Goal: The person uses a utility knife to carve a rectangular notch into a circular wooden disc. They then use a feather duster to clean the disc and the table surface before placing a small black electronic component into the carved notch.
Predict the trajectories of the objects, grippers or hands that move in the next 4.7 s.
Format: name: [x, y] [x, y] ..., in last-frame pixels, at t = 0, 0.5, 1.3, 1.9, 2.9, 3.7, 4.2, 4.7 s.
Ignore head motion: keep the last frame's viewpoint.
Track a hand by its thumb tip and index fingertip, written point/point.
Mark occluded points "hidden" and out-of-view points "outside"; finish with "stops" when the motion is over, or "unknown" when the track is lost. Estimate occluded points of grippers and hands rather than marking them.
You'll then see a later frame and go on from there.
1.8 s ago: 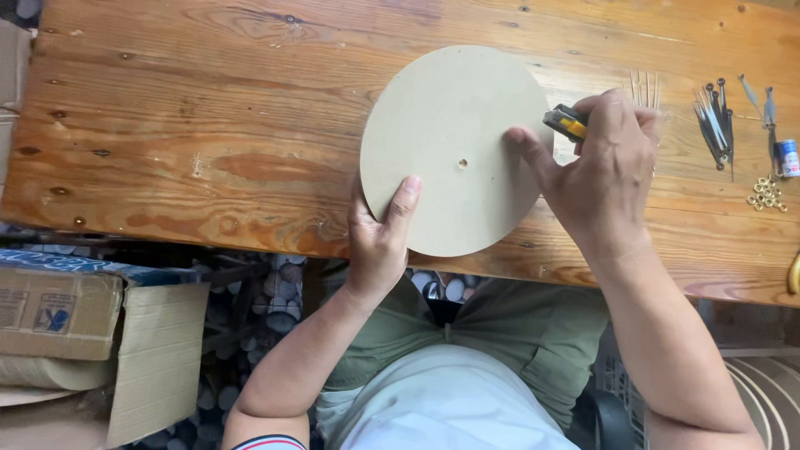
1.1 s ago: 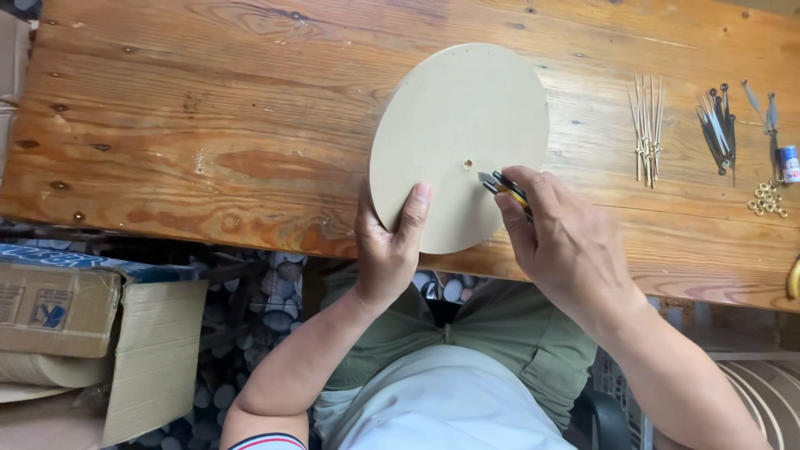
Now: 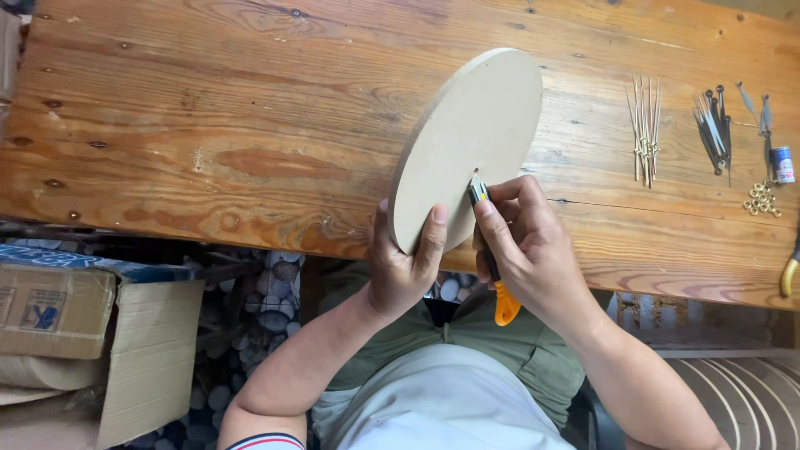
round beige wooden disc: [466, 151] [464, 146] [460, 150] [453, 157] [455, 157] [456, 157] [447, 147] [440, 178]
yellow and black utility knife: [492, 247] [512, 223] [526, 156] [523, 159] [538, 157] [535, 164] [531, 184] [511, 201]
left hand: [433, 213]/[420, 197] [431, 209]/[417, 191] [428, 203]/[413, 176] [420, 188]/[403, 161] [417, 191]/[400, 160] [418, 193]/[401, 165] [418, 191]/[425, 176] [408, 182]/[406, 163]
right hand: [487, 207]/[479, 202] [516, 191]/[505, 185] [472, 162]/[512, 156] [512, 169]/[505, 148] [513, 149]/[497, 152] [502, 162]/[493, 154] [512, 181]/[519, 163] [487, 198]/[490, 180]

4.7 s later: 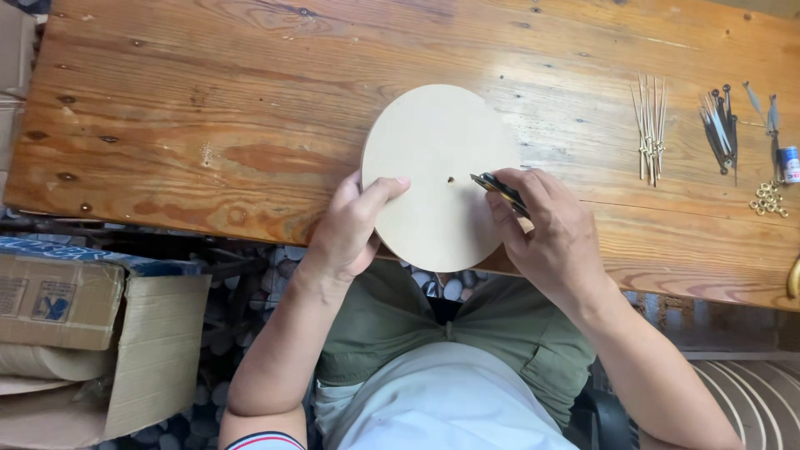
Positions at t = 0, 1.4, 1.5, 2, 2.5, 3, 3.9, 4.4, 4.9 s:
round beige wooden disc: [442, 176] [456, 164] [457, 164] [457, 162] [450, 175] [459, 176] [465, 177] [466, 175] [457, 182]
yellow and black utility knife: [512, 199] [492, 195] [498, 194] [520, 197] [522, 211] [512, 209] [497, 205] [499, 203] [491, 202]
left hand: [411, 180]/[409, 161] [427, 186]/[433, 199] [427, 186]/[435, 196] [431, 196]/[432, 181] [409, 166]/[421, 163] [426, 177]/[429, 170] [445, 215]/[436, 182] [446, 228]/[424, 183] [439, 205]/[431, 177]
right hand: [489, 196]/[492, 178] [487, 200]/[489, 182] [491, 197]/[495, 180] [503, 196]/[509, 173] [502, 206]/[504, 180] [489, 208]/[495, 182] [499, 214]/[493, 190] stops

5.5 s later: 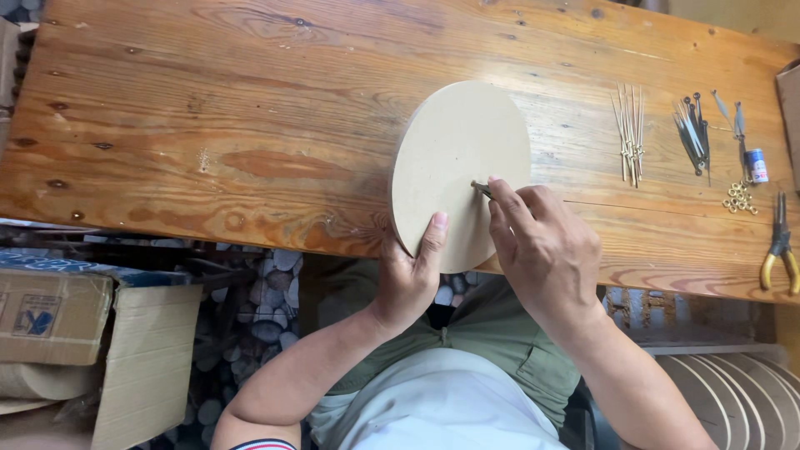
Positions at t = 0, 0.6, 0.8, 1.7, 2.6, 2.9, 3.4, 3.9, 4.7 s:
yellow and black utility knife: [491, 196] [490, 196] [488, 198] [487, 196] [493, 193] [486, 198] [486, 189] [484, 191] [549, 143]
left hand: [436, 216]/[432, 199] [438, 218]/[432, 200] [441, 218]/[435, 199] [440, 219]/[431, 198] [439, 220]/[428, 197] [439, 220]/[430, 197] [438, 219]/[429, 196] [439, 217]/[428, 198] [431, 217]/[416, 193]
right hand: [497, 205]/[489, 185] [494, 206]/[489, 188] [492, 208]/[486, 189] [492, 205]/[488, 187] [498, 201]/[493, 185] [493, 205]/[486, 190] [493, 197]/[486, 180] [490, 201]/[481, 181] [491, 160]/[557, 110]

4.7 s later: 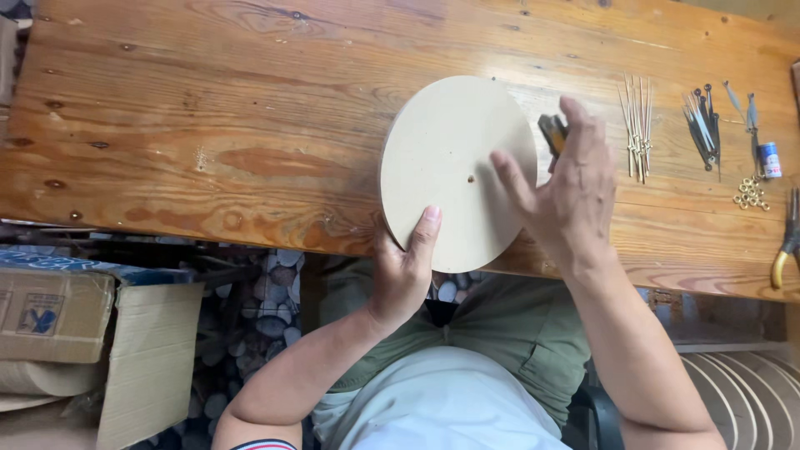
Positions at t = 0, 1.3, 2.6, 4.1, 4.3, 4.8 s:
round beige wooden disc: [459, 174] [531, 111] [473, 136] stops
yellow and black utility knife: [555, 138] [626, 245] [553, 155] [541, 156] [516, 160] [507, 188]
left hand: [432, 214]/[418, 190] [379, 199]/[436, 138] [439, 188]/[433, 213] [441, 189]/[435, 206] [442, 189]/[431, 212] [445, 195]/[437, 211]
right hand: [495, 155]/[563, 103] [599, 203]/[605, 182] [532, 149]/[515, 142] [519, 157]/[510, 139] [514, 168]/[508, 141] [502, 190]/[505, 157]

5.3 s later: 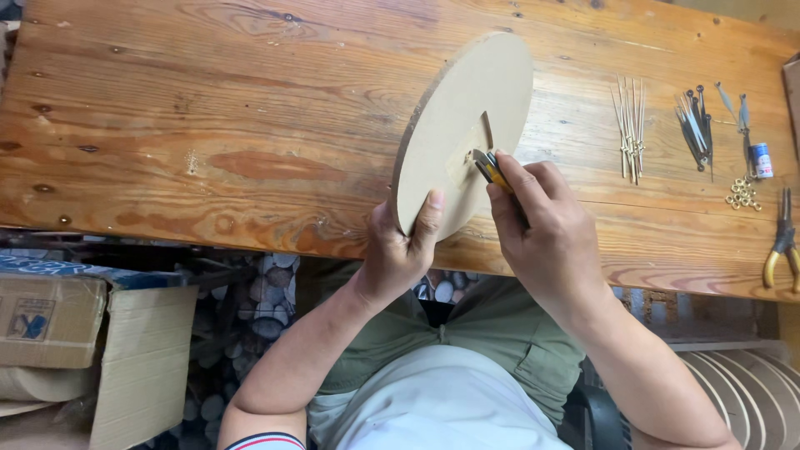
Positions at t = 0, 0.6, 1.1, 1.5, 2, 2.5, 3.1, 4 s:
yellow and black utility knife: [504, 186] [497, 200] [498, 223] [498, 202] [490, 218] [486, 218] [487, 228] [494, 225]
left hand: [437, 200]/[432, 212] [437, 202]/[431, 209] [446, 206]/[445, 172] [440, 196]/[425, 159] [443, 208]/[429, 166] [440, 206]/[427, 168] [447, 210]/[438, 170] [436, 204]/[419, 157]
right hand: [496, 188]/[501, 155] [486, 198]/[490, 163] [489, 196]/[471, 177] [484, 187]/[484, 164] [483, 197]/[474, 182] [479, 193]/[483, 181] [482, 198]/[484, 187] [485, 199]/[486, 182]

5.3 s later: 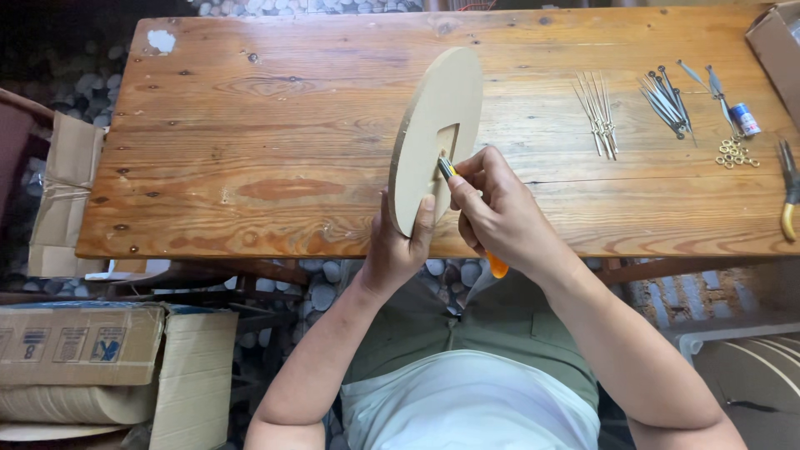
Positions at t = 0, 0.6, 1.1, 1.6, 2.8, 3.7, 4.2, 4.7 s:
round beige wooden disc: [435, 143] [422, 134] [418, 135] [424, 137] [429, 136] [421, 132] [419, 134] [426, 135]
yellow and black utility knife: [472, 212] [496, 191] [467, 153] [469, 163] [493, 189] [496, 120] [488, 131] [457, 155]
left hand: [428, 202]/[416, 176] [409, 189]/[384, 152] [404, 187]/[376, 148] [412, 194]/[386, 158] [421, 198]/[401, 161] [415, 193]/[390, 159] stops
right hand: [456, 181]/[455, 176] [472, 170]/[473, 163] [453, 156]/[453, 138] [457, 165]/[457, 157] [461, 150]/[451, 170] [475, 131]/[442, 132] [455, 144]/[448, 134] [459, 158]/[464, 159]

